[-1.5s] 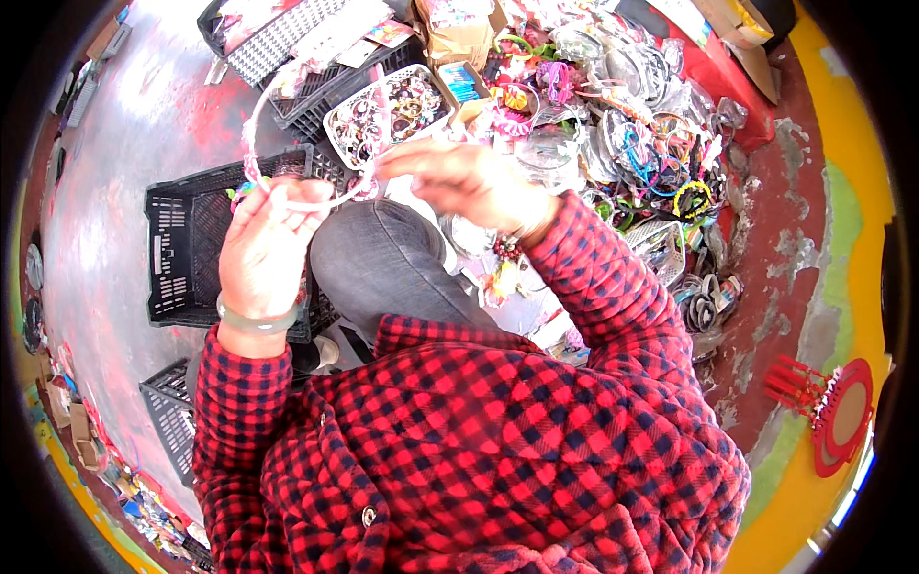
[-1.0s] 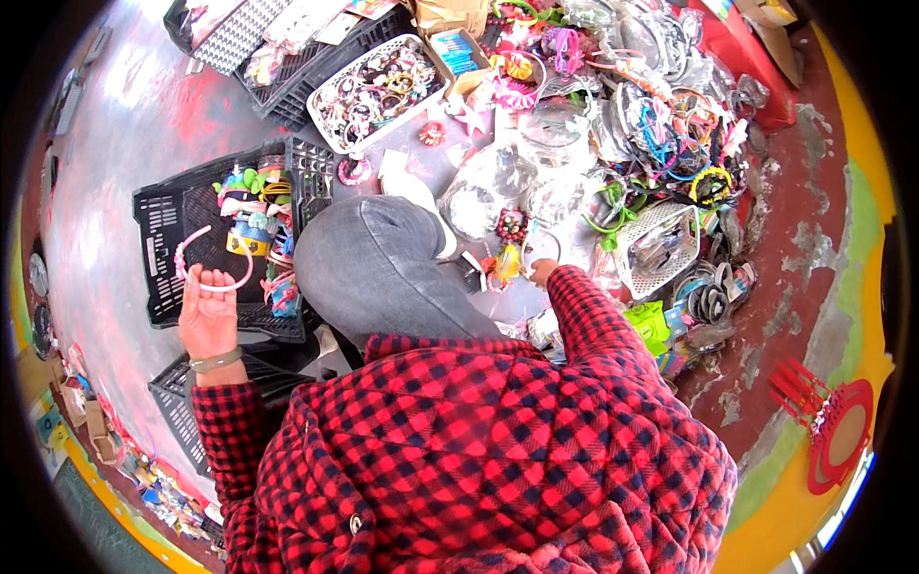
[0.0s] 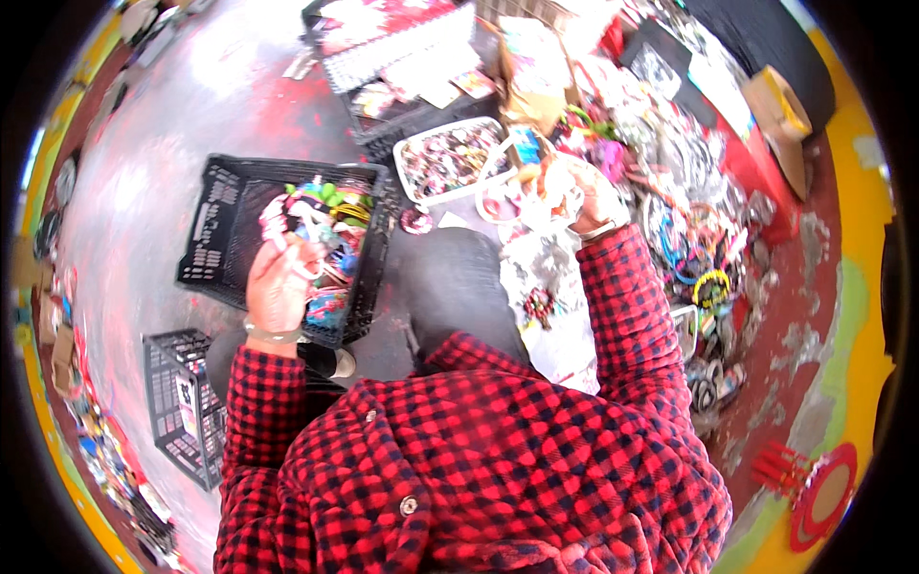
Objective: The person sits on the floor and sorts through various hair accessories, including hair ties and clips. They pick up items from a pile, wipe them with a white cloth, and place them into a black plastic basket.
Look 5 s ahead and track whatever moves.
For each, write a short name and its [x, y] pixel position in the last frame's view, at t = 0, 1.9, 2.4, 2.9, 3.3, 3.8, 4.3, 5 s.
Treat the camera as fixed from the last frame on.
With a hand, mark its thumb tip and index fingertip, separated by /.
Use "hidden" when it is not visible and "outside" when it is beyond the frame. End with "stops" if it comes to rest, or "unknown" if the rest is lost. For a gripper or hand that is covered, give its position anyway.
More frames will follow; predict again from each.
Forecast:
pink headband with bow: [284, 230] [258, 226] [247, 233] [258, 253] [259, 274] [251, 265] [250, 252] [262, 255]
cream headband with bow: [505, 172] [222, 238] [225, 215] [242, 261] [238, 273] [240, 256] [234, 235] [242, 242]
white cloth: [551, 201] [259, 213] [304, 166] [262, 229] [269, 232] [291, 203] [314, 165] [290, 194]
left hand: [282, 254]/[288, 240] [278, 242]/[274, 216] [265, 237]/[266, 214] [257, 234]/[268, 221] [254, 242]/[265, 228] [248, 244]/[256, 231] [238, 238]/[248, 222] [251, 233]/[258, 222]
right hand: [558, 164]/[535, 169] [271, 216]/[259, 212] [310, 154]/[311, 151] [282, 223]/[253, 212] [292, 225]/[264, 213] [307, 201]/[287, 193] [318, 160]/[314, 148] [293, 192]/[291, 178]

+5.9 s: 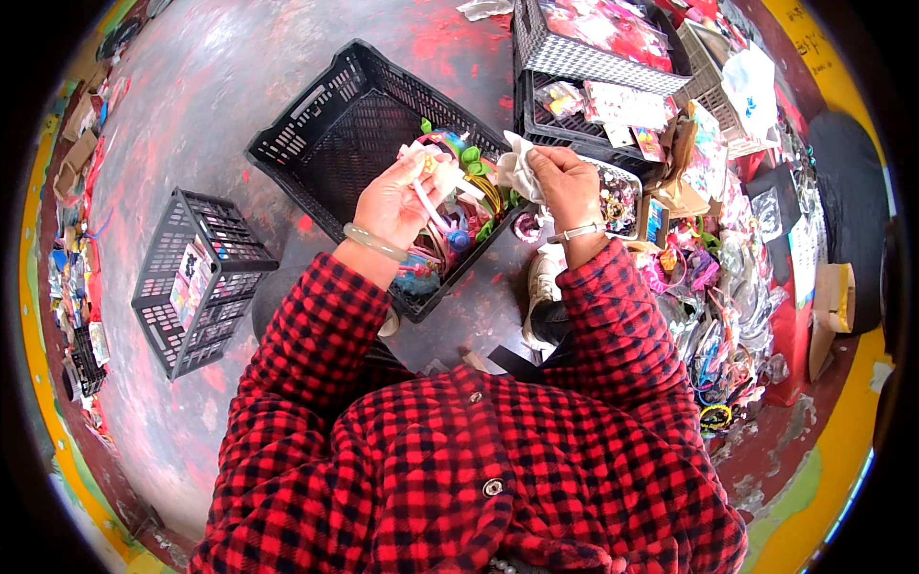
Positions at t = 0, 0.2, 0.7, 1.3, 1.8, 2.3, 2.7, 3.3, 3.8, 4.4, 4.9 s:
pink headband with bow: [427, 198] [427, 192] [433, 199] [434, 193] [415, 198] [417, 174] [414, 173] [404, 174] [394, 156] [381, 163] [418, 151]
cream headband with bow: [442, 175] [436, 166] [443, 169] [445, 161] [430, 160] [456, 133] [436, 133] [425, 117] [424, 113] [357, 113] [407, 124]
white cloth: [518, 166] [469, 199] [469, 210] [468, 209] [477, 215] [483, 191] [462, 204] [463, 212] [465, 223] [508, 175] [458, 209]
left hand: [419, 157]/[429, 154] [424, 162]/[433, 155] [429, 162]/[444, 156] [428, 161]/[441, 154] [397, 143]/[415, 130] [426, 157]/[436, 150] [438, 160]/[451, 158] [405, 139]/[426, 144] [384, 132]/[399, 145] [360, 128]/[373, 133] [440, 162]/[463, 152]
right hand: [529, 154]/[521, 153] [486, 186]/[479, 172] [472, 205]/[471, 206] [471, 199]/[470, 197] [475, 204]/[468, 204] [486, 177]/[479, 178] [465, 191]/[472, 197] [466, 206]/[472, 198] [474, 217]/[470, 208] [516, 169]/[517, 173] [456, 196]/[458, 196]

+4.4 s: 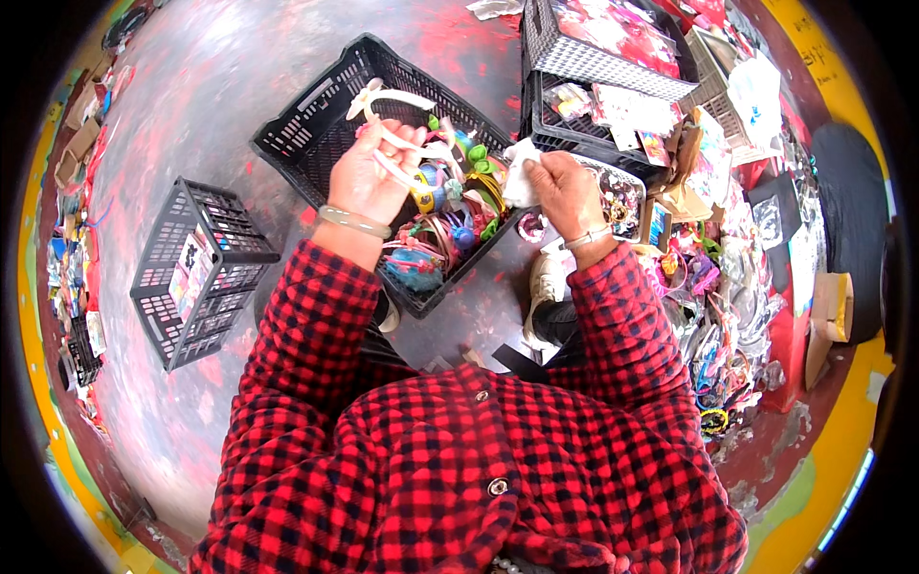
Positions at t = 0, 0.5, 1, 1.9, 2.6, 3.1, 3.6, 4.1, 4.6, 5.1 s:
pink headband with bow: [395, 155] [433, 145] [456, 155] [465, 143] [463, 146] [446, 150] [448, 135] [462, 122] [442, 91] [497, 140]
cream headband with bow: [373, 103] [422, 118] [441, 145] [423, 154] [431, 157] [410, 135] [412, 130] [409, 124] [381, 107] [415, 128]
white cloth: [521, 174] [470, 205] [492, 208] [501, 198] [480, 197] [486, 211] [479, 213] [472, 221] [491, 208] [581, 154]
left hand: [375, 119]/[388, 124] [454, 158]/[477, 149] [425, 136]/[475, 144] [430, 132]/[450, 142] [464, 159]/[467, 157] [425, 130]/[430, 128] [431, 132]/[442, 150] [414, 127]/[435, 141] [377, 112]/[386, 130] [440, 185]/[434, 207]
right hand: [529, 168]/[530, 172] [469, 192]/[470, 192] [488, 200]/[478, 185] [500, 191]/[494, 185] [481, 183]/[495, 186] [485, 200]/[499, 197] [479, 204]/[492, 203] [476, 217]/[485, 213] [497, 204]/[507, 203] [583, 142]/[584, 130]

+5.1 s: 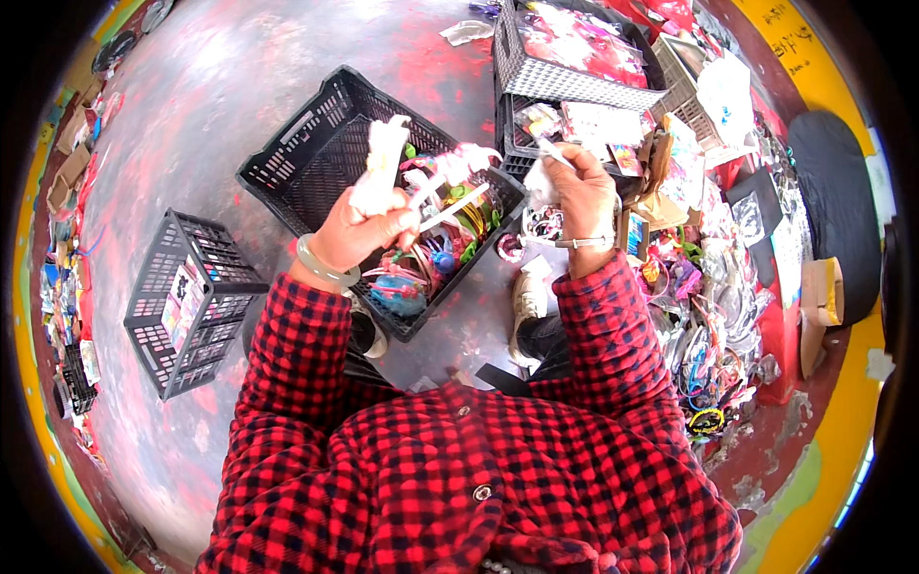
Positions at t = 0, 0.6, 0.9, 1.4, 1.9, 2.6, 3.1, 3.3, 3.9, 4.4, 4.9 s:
pink headband with bow: [459, 166] [480, 189] [483, 182] [466, 166] [470, 174] [492, 198] [492, 230] [508, 240] [452, 159] [489, 177] [466, 186]
cream headband with bow: [383, 161] [418, 179] [419, 179] [426, 169] [431, 171] [474, 214] [507, 268] [482, 244] [413, 172] [435, 174] [437, 169]
white cloth: [544, 172] [497, 178] [500, 172] [512, 163] [437, 209] [527, 155] [496, 192] [488, 213] [526, 213] [504, 229] [484, 249]
left hand: [409, 212]/[406, 233] [437, 238]/[439, 239] [441, 223]/[443, 233] [442, 209]/[445, 205] [447, 223]/[450, 214] [457, 248]/[453, 237] [473, 294]/[476, 284] [468, 270]/[467, 259] [451, 201]/[462, 207] [443, 195]/[457, 202] [439, 196]/[455, 182]
right hand: [545, 160]/[546, 148] [507, 199]/[491, 167] [510, 186]/[505, 154] [525, 170]/[532, 149] [448, 222]/[438, 209] [540, 161]/[537, 148] [507, 195]/[496, 183] [508, 217]/[497, 206] [527, 171]/[514, 180] [493, 187]/[486, 183] [469, 210]/[458, 194]

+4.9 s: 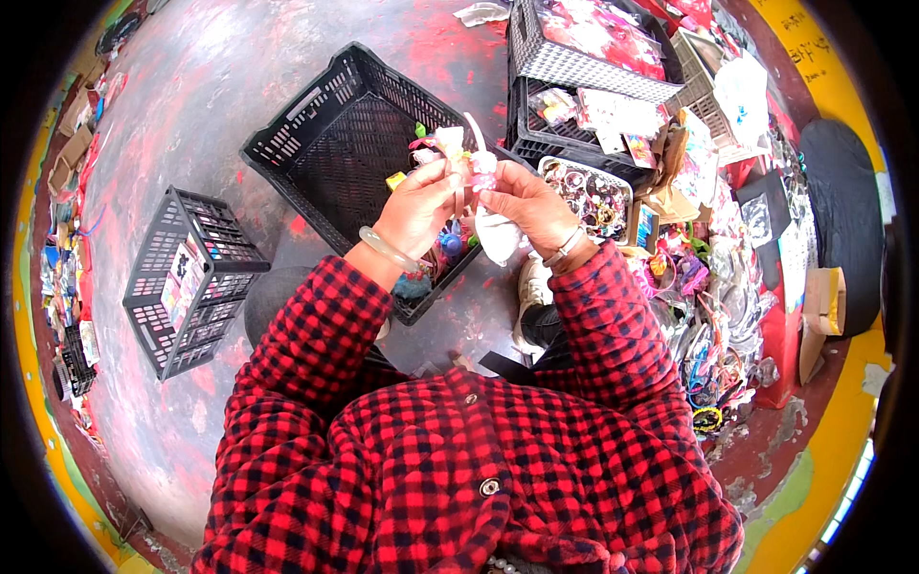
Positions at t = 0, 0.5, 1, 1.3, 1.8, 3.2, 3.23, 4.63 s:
pink headband with bow: [481, 168] [484, 165] [479, 173] [475, 166] [466, 175] [425, 151] [428, 143] [363, 184]
cream headband with bow: [451, 149] [459, 154] [458, 158] [455, 160] [454, 170] [413, 166] [414, 168] [349, 175]
white cloth: [497, 234] [498, 228] [493, 230] [491, 230] [487, 254] [463, 244] [460, 241] [478, 249]
left hand: [453, 177]/[470, 163] [456, 187]/[473, 169] [458, 184]/[471, 174] [457, 183]/[469, 168] [466, 187]/[476, 187] [392, 146]/[421, 149] [392, 147]/[420, 147] [357, 181]/[359, 173]
right hand: [483, 193]/[473, 176] [488, 186]/[475, 179] [484, 190]/[477, 178] [483, 191]/[473, 169] [475, 204]/[468, 190] [453, 208]/[450, 196] [453, 205]/[450, 193] [472, 204]/[464, 190]

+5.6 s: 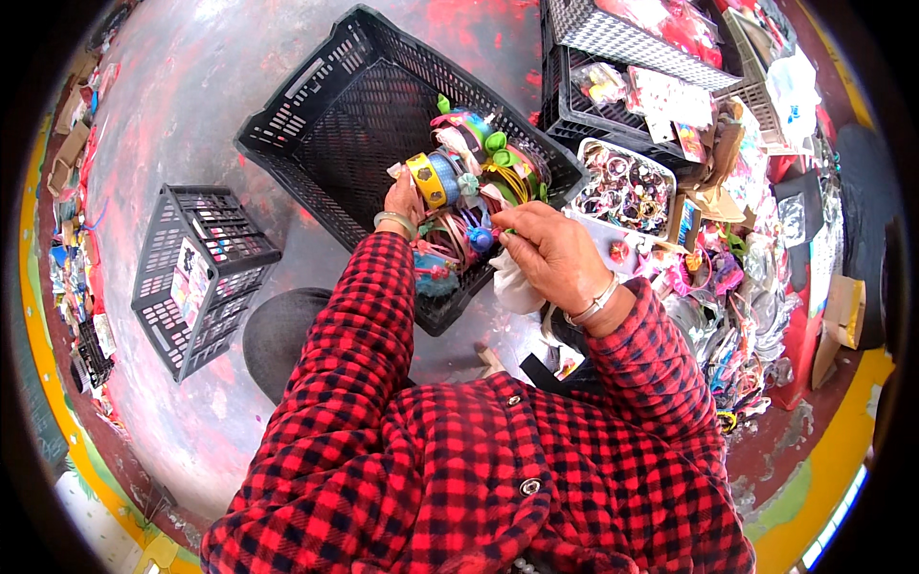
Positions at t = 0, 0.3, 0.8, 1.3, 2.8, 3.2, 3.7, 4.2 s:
left hand: [409, 172]/[419, 170] [415, 190]/[419, 180] [428, 195]/[435, 184] [430, 196]/[438, 183] [425, 188]/[430, 178] [420, 192]/[428, 185] [398, 162]/[385, 161] [425, 171]/[420, 159]
right hand: [510, 241]/[502, 221] [508, 241]/[501, 224] [509, 245]/[502, 230] [508, 245]/[497, 229] [499, 247]/[493, 236] stops

